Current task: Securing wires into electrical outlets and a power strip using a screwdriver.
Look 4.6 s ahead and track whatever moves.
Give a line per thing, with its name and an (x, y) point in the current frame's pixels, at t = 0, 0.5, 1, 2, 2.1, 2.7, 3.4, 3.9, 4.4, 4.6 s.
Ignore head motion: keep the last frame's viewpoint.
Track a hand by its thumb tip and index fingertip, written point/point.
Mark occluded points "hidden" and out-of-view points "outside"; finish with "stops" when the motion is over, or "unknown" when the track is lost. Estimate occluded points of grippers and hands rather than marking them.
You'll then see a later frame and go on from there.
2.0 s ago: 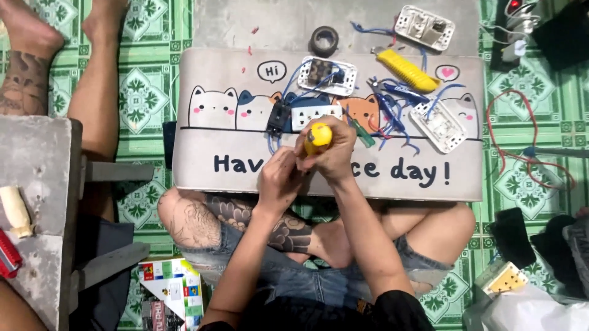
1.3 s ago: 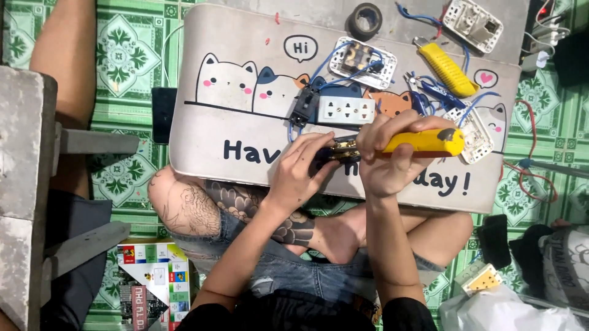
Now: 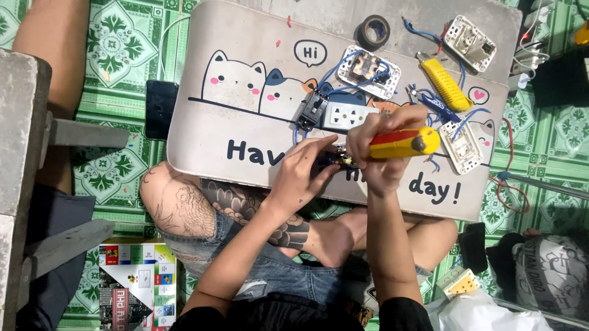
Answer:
yellow and red screwdriver: (391, 145) (409, 140) (407, 143) (381, 148) (382, 147) (385, 140) (385, 127) (375, 134) (378, 136) (385, 139)
left hand: (339, 165)/(336, 138) (340, 165)/(341, 145) (339, 165)/(343, 149) (338, 166)/(340, 147) (338, 166)/(340, 147) (340, 167)/(341, 151) (338, 165)/(342, 148) (339, 166)/(342, 151) stops
right hand: (409, 169)/(391, 132) (438, 154)/(414, 129) (438, 153)/(416, 131) (371, 153)/(406, 110) (378, 158)/(402, 103) (362, 155)/(366, 133) (378, 140)/(370, 113) (378, 147)/(357, 125) (374, 151)/(362, 125) (370, 152)/(359, 134)

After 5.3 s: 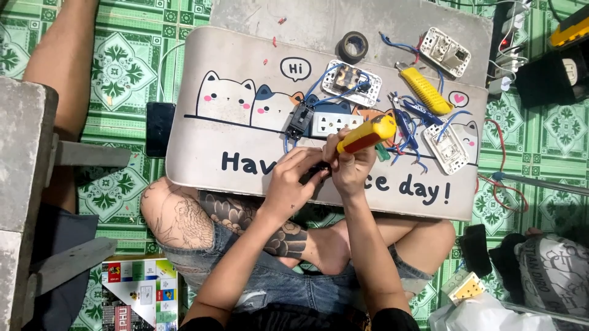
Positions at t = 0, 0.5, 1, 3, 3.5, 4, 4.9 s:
yellow and red screwdriver: (361, 138) (360, 138) (368, 142) (356, 144) (366, 150) (363, 150) (357, 161)
black socket module with brass terminals: (320, 168) (322, 167) (319, 170) hidden (350, 167) (345, 166) (341, 168)
right hand: (349, 153)/(339, 133) (347, 153)/(334, 135) (357, 156)/(346, 137) (364, 155)/(371, 140) (375, 163)/(383, 144) (371, 163)/(380, 147) (366, 171)/(371, 155)

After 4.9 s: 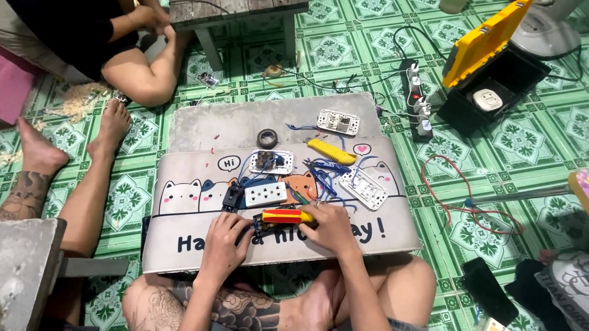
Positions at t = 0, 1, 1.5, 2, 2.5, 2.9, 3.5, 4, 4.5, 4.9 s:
yellow and red screwdriver: (291, 217) (289, 223) (289, 230) (287, 227) stops
right hand: (301, 223)/(302, 209) (300, 227)/(295, 211) (299, 231)/(296, 216) (299, 229)/(293, 214) stops

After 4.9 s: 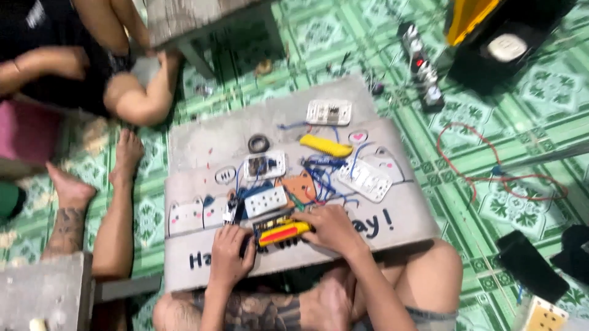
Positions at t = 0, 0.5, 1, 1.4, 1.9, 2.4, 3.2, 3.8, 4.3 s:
yellow and red screwdriver: (287, 231) (293, 233) (298, 235) (315, 234) (273, 234) (271, 256) (268, 260) (250, 256) (265, 253)
black socket module with brass terminals: (274, 226) (275, 229) (271, 233) (261, 232) (261, 232) (267, 234) (269, 237) (260, 237) (266, 237)
left hand: (252, 238)/(251, 233) (252, 238)/(249, 236) (247, 241)/(245, 242) (243, 239)/(241, 238) (243, 240)/(246, 238) (244, 240)/(246, 238) (256, 241)/(251, 236) (250, 251)/(248, 236) (256, 254)/(253, 242)
right hand: (303, 230)/(292, 214) (308, 237)/(297, 219) (307, 236)/(296, 224) (298, 234)/(303, 226) (268, 237)/(272, 231) (269, 247)/(272, 245) (279, 249)/(276, 238) (273, 254)/(258, 218) (271, 262)/(265, 226)

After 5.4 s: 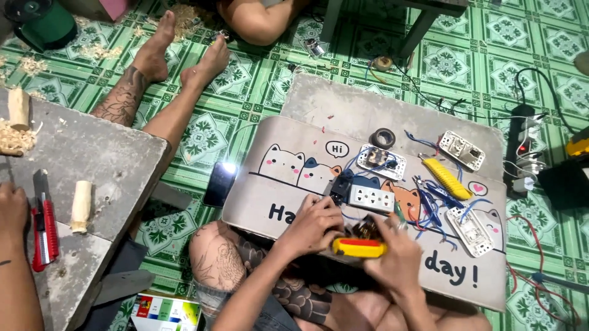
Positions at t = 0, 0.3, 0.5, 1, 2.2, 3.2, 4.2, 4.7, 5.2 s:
yellow and red screwdriver: (364, 247) (365, 238) (364, 240) (363, 244) (424, 216) (389, 215) (389, 229) (389, 219) (395, 216)
left hand: (335, 230)/(339, 227) (337, 233)/(342, 223) (346, 227)/(350, 217) (343, 226)/(348, 220) (347, 223)/(352, 212) (343, 226)/(348, 218) (346, 225)/(352, 216) (354, 236)/(355, 213) (361, 236)/(356, 211)
right hand: (365, 250)/(370, 213) (372, 245)/(369, 208) (372, 246)/(362, 212) (376, 245)/(358, 216) (420, 225)/(414, 210) (379, 222)/(376, 206) (362, 220)/(379, 214) (365, 219)/(379, 212) (375, 226)/(376, 218)

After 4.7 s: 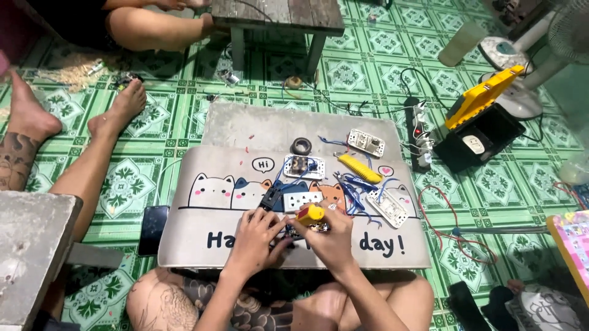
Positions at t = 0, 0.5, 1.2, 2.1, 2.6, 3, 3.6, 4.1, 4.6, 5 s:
yellow and red screwdriver: (309, 214) (313, 210) (304, 203) (306, 199) (314, 202) (314, 196) (312, 198) (310, 199) (321, 202) (300, 201)
left hand: (291, 241)/(289, 219) (297, 238)/(288, 217) (292, 227)/(293, 219) (293, 225)/(294, 219) (292, 224)/(294, 220) (292, 224)/(293, 220) stops
right hand: (289, 220)/(299, 210) (299, 224)/(298, 217) (317, 229)/(303, 182) (292, 203)/(301, 188) (319, 208)/(300, 201) (314, 210)/(308, 195) (320, 204)/(297, 209) (319, 200)/(296, 212) (327, 193)/(315, 196) (305, 207)/(290, 203)

